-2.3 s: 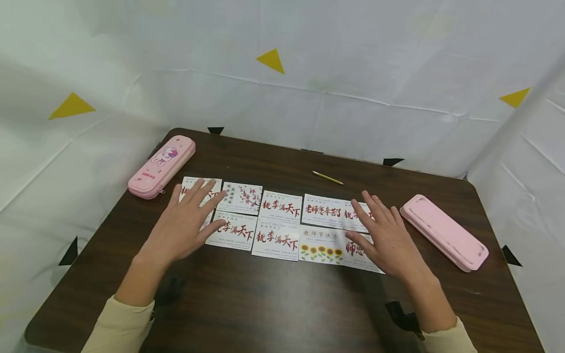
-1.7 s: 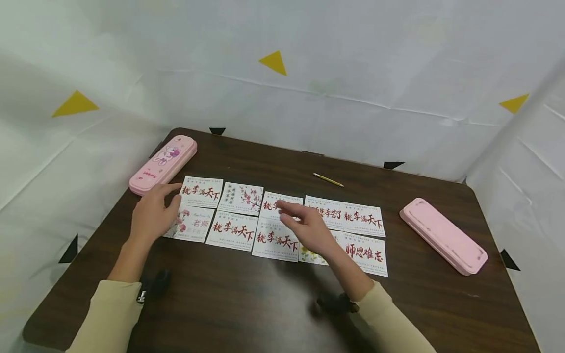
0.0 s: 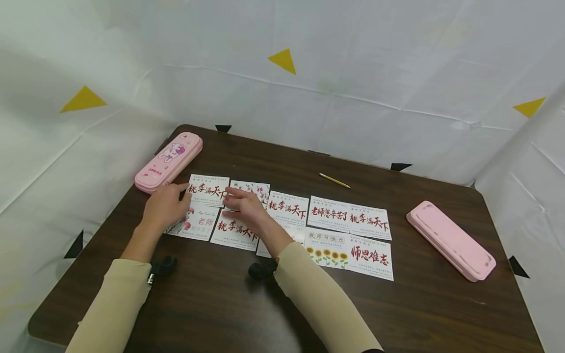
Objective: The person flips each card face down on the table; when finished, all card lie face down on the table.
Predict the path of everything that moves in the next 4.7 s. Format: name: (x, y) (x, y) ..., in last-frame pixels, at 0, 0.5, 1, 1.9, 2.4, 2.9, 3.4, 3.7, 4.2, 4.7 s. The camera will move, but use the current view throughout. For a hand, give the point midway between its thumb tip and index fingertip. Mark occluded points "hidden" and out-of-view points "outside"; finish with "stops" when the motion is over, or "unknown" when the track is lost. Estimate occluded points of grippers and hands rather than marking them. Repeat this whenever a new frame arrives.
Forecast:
left hand: (194, 188) (196, 188) (196, 186) (188, 181) (187, 172) (191, 181) (192, 182) (196, 178) (229, 189) (232, 191)
right hand: (231, 194) (228, 194) (228, 194) (228, 190) (228, 188) (227, 192) (227, 193) (248, 186) (272, 192) (271, 193)

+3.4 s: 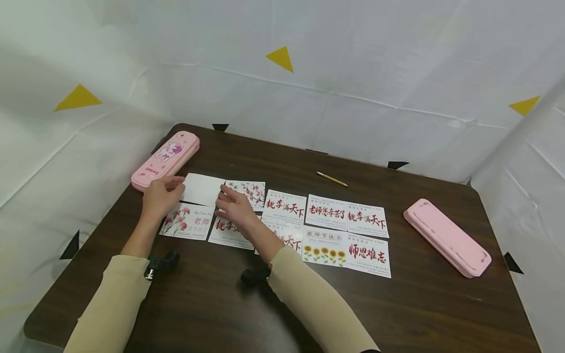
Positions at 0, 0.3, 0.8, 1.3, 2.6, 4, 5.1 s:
left hand: (189, 181) (193, 178) (226, 188) (229, 190) (230, 189) (228, 181) (230, 185)
right hand: (225, 192) (246, 185) (270, 191) (269, 192) (264, 190) (264, 194) (264, 197)

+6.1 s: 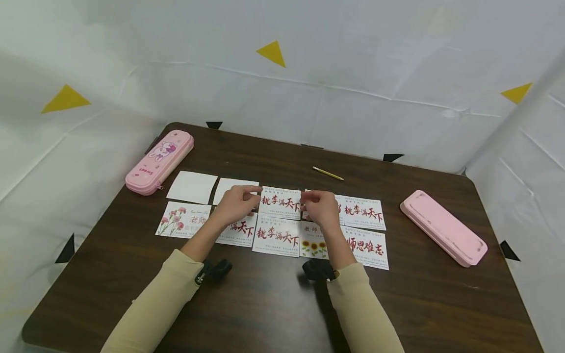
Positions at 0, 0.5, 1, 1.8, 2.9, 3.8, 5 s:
left hand: (265, 192) (266, 193) (267, 192) (267, 192) (263, 183) (267, 188) (307, 196)
right hand: (305, 198) (304, 199) (304, 199) (302, 193) (304, 194) (301, 197) (348, 205)

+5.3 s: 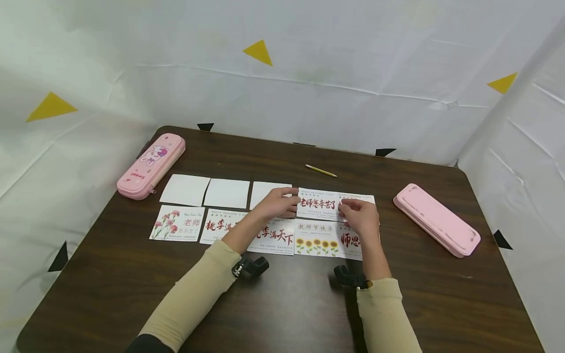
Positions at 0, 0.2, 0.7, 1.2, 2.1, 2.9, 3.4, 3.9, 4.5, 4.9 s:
white card with six red characters: (318, 204) (318, 204) (319, 202) (321, 199) (318, 191) (314, 200) stops
left hand: (300, 194) (300, 194) (300, 194) (298, 192) (298, 183) (297, 189) (297, 191) (305, 191) (336, 205) (339, 201)
right hand: (341, 201) (341, 200) (339, 201) (342, 195) (340, 190) (336, 198) (335, 199) (361, 197) (376, 207) (378, 208)

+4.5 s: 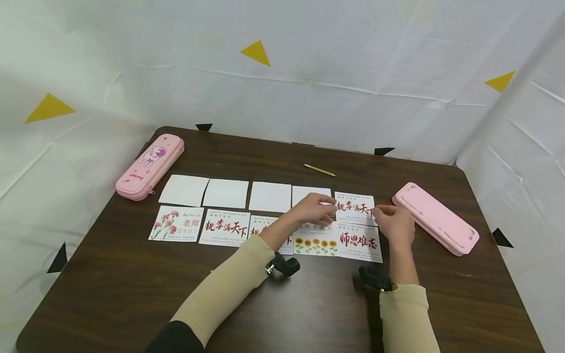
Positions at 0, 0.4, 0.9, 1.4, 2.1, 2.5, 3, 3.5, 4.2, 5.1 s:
white card with red calligraphy: (356, 209) (356, 209) (356, 209) (355, 208) (362, 199) (366, 195) (357, 202) stops
left hand: (335, 204) (338, 201) (340, 200) (339, 198) (337, 193) (339, 192) (337, 194) (338, 195) (337, 195) (277, 193)
right hand: (375, 207) (377, 207) (377, 208) (377, 208) (380, 201) (383, 193) (379, 200) (375, 202) (374, 203) (329, 197)

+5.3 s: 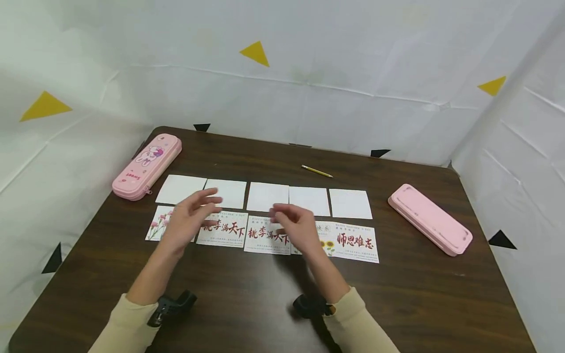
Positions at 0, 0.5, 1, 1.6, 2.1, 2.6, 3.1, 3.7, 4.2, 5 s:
left hand: (224, 196) (155, 215) (159, 215) (151, 214) (151, 218) (151, 214) (156, 216) (155, 218) (153, 217) (203, 226)
right hand: (278, 208) (207, 225) (202, 224) (200, 225) (197, 222) (199, 223) (199, 226) (195, 227) (201, 228) (253, 233)

